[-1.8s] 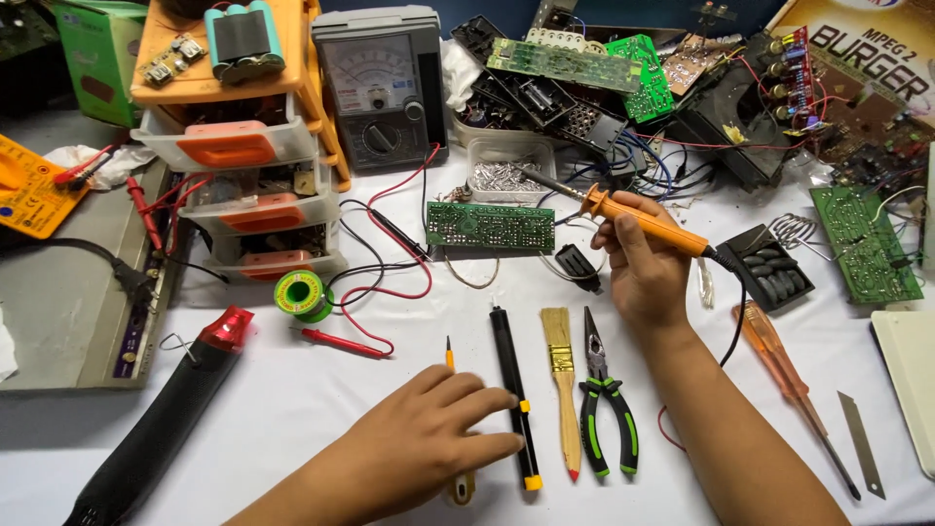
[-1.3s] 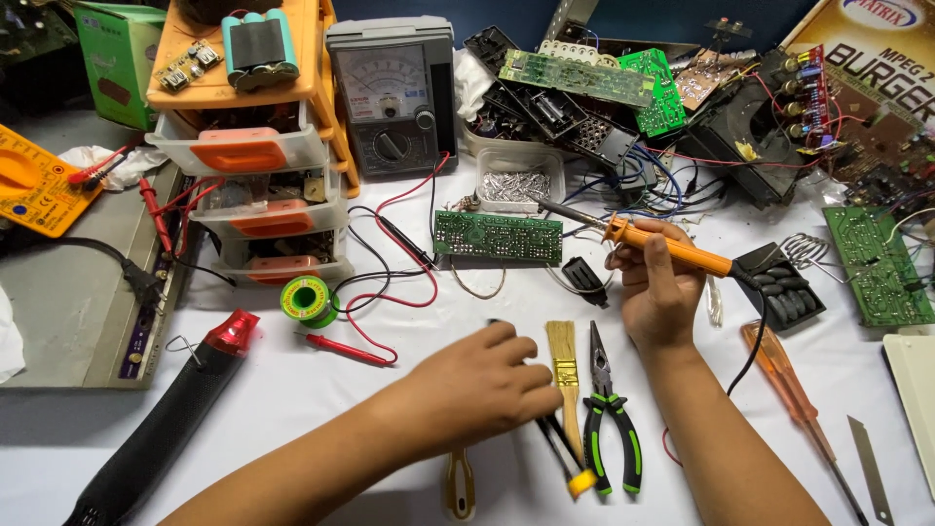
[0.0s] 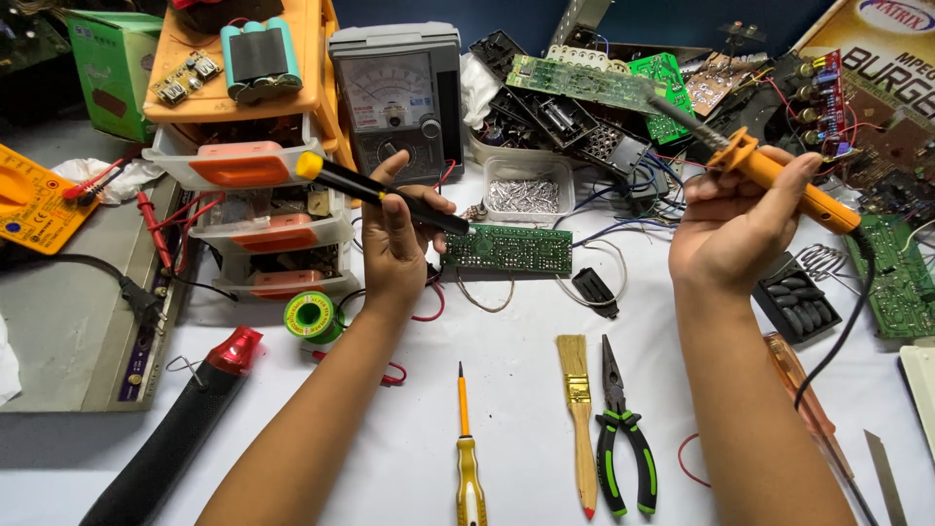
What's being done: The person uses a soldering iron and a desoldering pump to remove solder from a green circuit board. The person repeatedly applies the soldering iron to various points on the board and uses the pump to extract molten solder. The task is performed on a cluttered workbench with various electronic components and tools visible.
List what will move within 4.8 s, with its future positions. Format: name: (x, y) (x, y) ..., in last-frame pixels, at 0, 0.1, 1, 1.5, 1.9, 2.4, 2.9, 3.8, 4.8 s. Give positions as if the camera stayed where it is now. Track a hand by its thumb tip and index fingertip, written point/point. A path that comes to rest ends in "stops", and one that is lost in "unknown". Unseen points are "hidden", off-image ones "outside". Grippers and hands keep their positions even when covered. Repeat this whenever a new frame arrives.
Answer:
orange soldering iron: (760, 167) (734, 176) (650, 247) (641, 249) (640, 248) (640, 248) (667, 237) (631, 254) (789, 70)
black and yellow desoldering pump: (386, 194) (373, 195) (463, 92) (470, 86) (473, 91) (467, 92) (386, 135) (408, 205) (412, 205)
left hand: (387, 198)/(402, 161) (374, 198)/(393, 172) (388, 42)/(474, 102) (396, 31)/(475, 98) (439, 71)/(484, 101) (460, 77)/(481, 92) (408, 155)/(404, 112) (414, 215)/(428, 196) (425, 214)/(434, 196)
right hand: (815, 162)/(765, 154) (784, 169)/(741, 164) (650, 240)/(643, 237) (638, 242)/(635, 238) (638, 243)/(635, 239) (638, 243)/(635, 237) (665, 228)/(665, 227) (624, 254)/(623, 236) (810, 89)/(809, 86)

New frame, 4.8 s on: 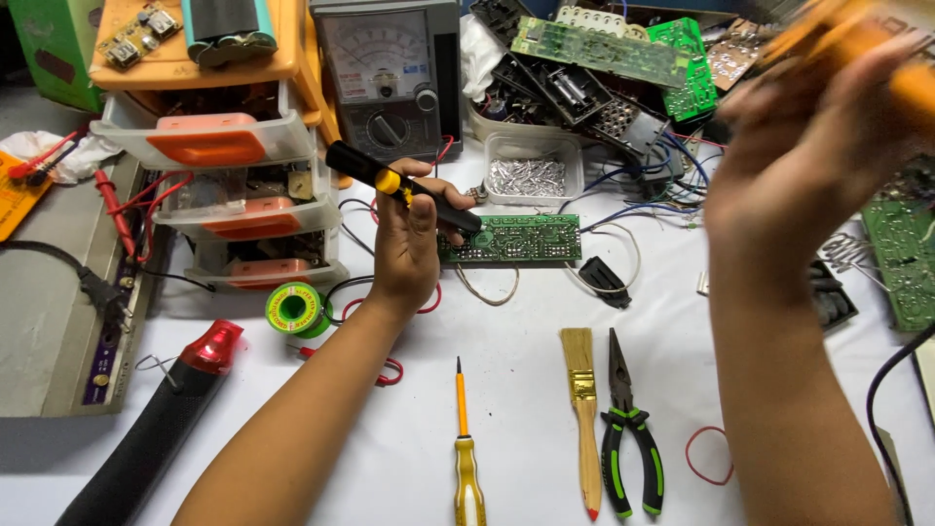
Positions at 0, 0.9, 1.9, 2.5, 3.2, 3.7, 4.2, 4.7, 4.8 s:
orange soldering iron: (855, 37) (630, 244) (617, 248) stops
black and yellow desoldering pump: (405, 188) (405, 190) (406, 194) (407, 195) (408, 194) (407, 193) (407, 193) (420, 192) (424, 191)
left hand: (420, 199)/(429, 178) (416, 203)/(429, 174) (422, 204)/(432, 179) (421, 207)/(431, 181) (420, 208)/(433, 182) (420, 205)/(433, 179) (419, 205)/(431, 179) (434, 206)/(444, 180) (438, 205)/(449, 180)
right hand: (881, 60)/(874, 57) (628, 231)/(619, 231) (616, 238)/(608, 237) stops

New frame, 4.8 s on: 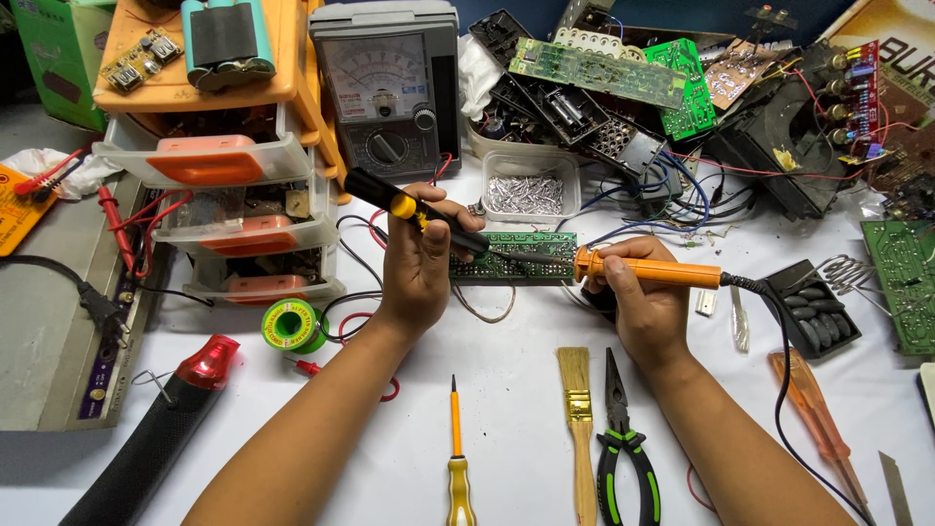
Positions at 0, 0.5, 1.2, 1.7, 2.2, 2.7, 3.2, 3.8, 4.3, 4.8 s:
orange soldering iron: (612, 266) (612, 266) (626, 263) stops
black and yellow desoldering pump: (418, 212) (421, 210) (384, 192) (424, 147) (450, 110) (446, 104) (446, 101) (448, 110) (427, 98) (391, 190)
left hand: (432, 226)/(444, 200) (435, 227)/(447, 203) (393, 202)/(385, 155) (322, 122)/(429, 152) (407, 74)/(455, 122) (427, 89)/(463, 105) (480, 96)/(476, 100) (432, 89)/(461, 118) (454, 98)/(443, 83) (399, 204)/(396, 156)
right hand: (610, 256)/(601, 254) (611, 256)/(601, 253) (629, 252)/(617, 254) (632, 255)/(623, 256) (631, 255)/(624, 257) (630, 256)/(625, 256) (631, 258)/(625, 256) (632, 257)/(625, 256) (633, 257)/(624, 256) (634, 249)/(620, 249)

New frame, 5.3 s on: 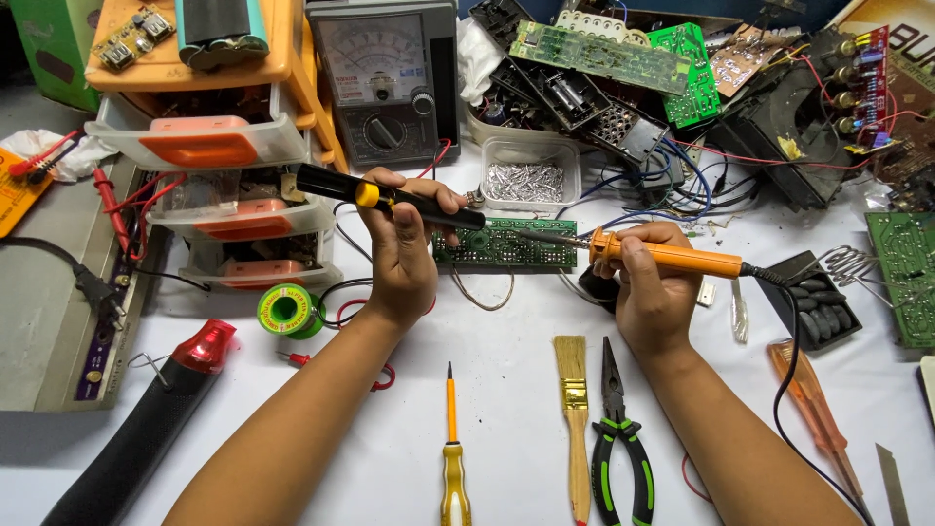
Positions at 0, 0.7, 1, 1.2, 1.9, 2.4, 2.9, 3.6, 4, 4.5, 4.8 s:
black and yellow desoldering pump: (390, 199) (400, 199) (401, 196) (400, 196) (399, 196) (399, 194) (420, 192) (428, 194) (418, 194) (438, 114) (457, 89)
left hand: (395, 212)/(408, 181) (406, 210)/(416, 186) (405, 206)/(416, 184) (404, 205)/(416, 185) (405, 204)/(416, 185) (403, 202)/(415, 182) (437, 204)/(441, 185) (445, 206)/(448, 186) (436, 203)/(439, 182) (399, 91)/(445, 113) (373, 38)/(455, 97)

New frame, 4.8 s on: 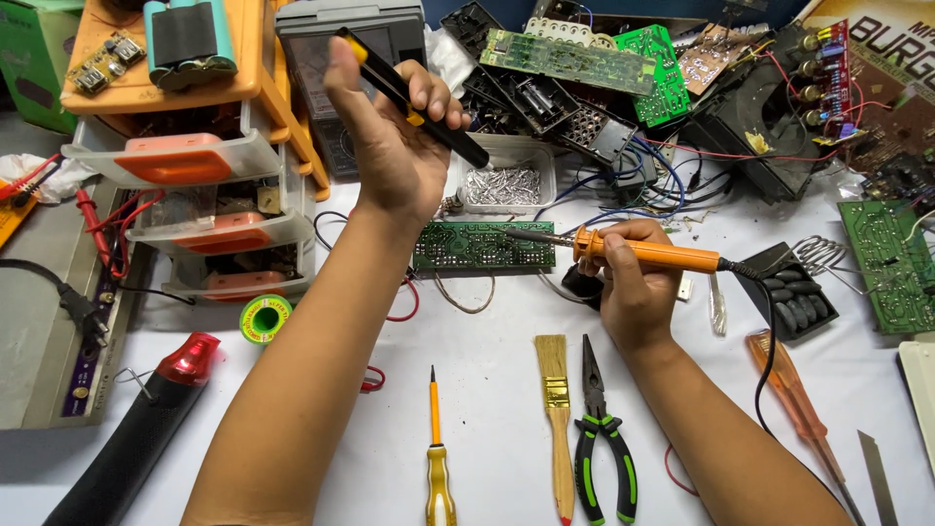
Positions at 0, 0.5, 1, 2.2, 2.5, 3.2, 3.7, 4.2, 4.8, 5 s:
orange soldering iron: (611, 248) (610, 248) (615, 248) (545, 173) (555, 172) (559, 141) (655, 204) (609, 224) (586, 253) (587, 252)
black and yellow desoldering pump: (415, 99) (419, 101) (356, 94) (340, 146) (324, 140) (230, 129) (334, 158) (331, 200) (331, 204) (318, 204)
left hand: (329, 55)/(415, 107) (405, 88)/(434, 104) (366, 77)/(354, 71) (305, 118)/(304, 113) (285, 113)/(284, 107) (187, 101)/(186, 101) (319, 164)/(327, 125) (327, 216)/(331, 179) (331, 218)/(331, 178) (324, 220)/(318, 174)
right hand: (614, 240)/(609, 240) (612, 238)/(607, 239) (617, 241)/(614, 239) (491, 212)/(517, 182) (498, 212)/(528, 178) (526, 157)/(530, 145) (663, 208)/(653, 181) (614, 216)/(600, 207) (591, 245)/(578, 242) (597, 243)/(583, 240)

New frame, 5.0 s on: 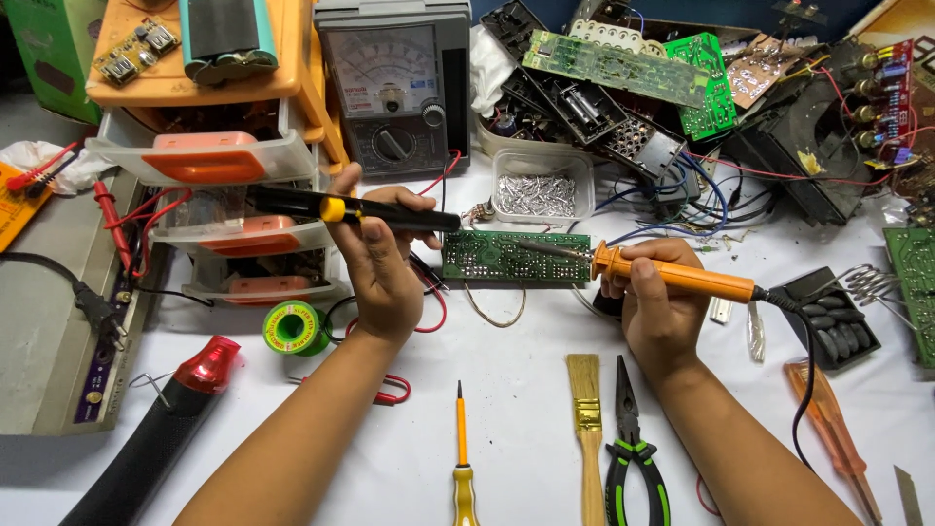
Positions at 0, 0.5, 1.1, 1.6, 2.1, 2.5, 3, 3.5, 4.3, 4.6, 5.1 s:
orange soldering iron: (631, 269) (622, 271) (622, 270) (666, 271) (692, 247) (662, 270) (660, 273) (660, 275) (659, 270) stops
black and yellow desoldering pump: (356, 209) (357, 213) (382, 212) (376, 221) (386, 211) (388, 217) (380, 215) (392, 218) (382, 217) stops
left hand: (363, 227)/(356, 176) (362, 232)/(360, 175) (387, 229)/(391, 182) (383, 240)/(383, 185) (394, 232)/(379, 167) (388, 232)/(391, 188) (374, 235)/(378, 185) (387, 237)/(390, 186) (379, 236)/(384, 190) (378, 237)/(384, 191) (385, 241)/(388, 191)
right hand: (644, 260)/(627, 256) (632, 264)/(615, 260) (633, 264)/(616, 258) (681, 259)/(663, 256) (714, 233)/(685, 230) (678, 255)/(657, 256) (676, 261)/(656, 261) (675, 262)/(657, 266) (688, 254)/(657, 258) stops

